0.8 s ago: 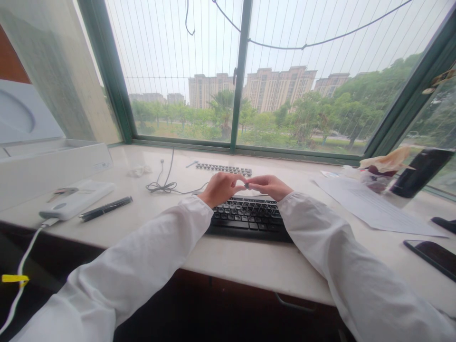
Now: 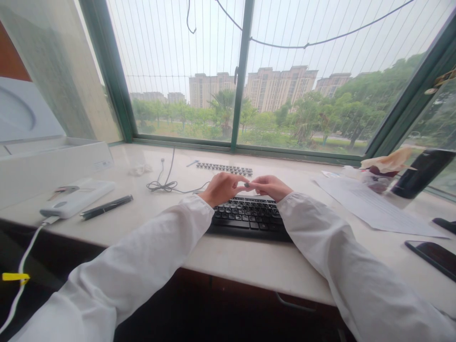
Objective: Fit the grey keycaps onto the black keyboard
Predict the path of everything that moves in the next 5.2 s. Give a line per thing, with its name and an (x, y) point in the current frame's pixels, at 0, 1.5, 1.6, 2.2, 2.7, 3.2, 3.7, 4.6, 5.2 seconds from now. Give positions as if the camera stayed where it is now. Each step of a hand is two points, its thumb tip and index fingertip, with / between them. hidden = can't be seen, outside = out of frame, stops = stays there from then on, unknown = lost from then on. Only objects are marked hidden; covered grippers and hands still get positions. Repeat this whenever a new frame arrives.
small grey keycap: (247, 184) (244, 202) (243, 203) (245, 205) (246, 204) (245, 203) (246, 203) (246, 201) hidden
left hand: (247, 187)/(248, 183) (246, 190)/(239, 192) (246, 191)/(239, 192) (246, 208)/(244, 202) (247, 208)/(243, 206) stops
right hand: (248, 185)/(247, 189) (245, 206)/(242, 204) (244, 206)/(241, 205) (244, 205)/(245, 204) (247, 205)/(245, 204) (246, 202)/(246, 203) (246, 206)/(245, 204) (246, 208)/(248, 207) (246, 208)/(248, 207)

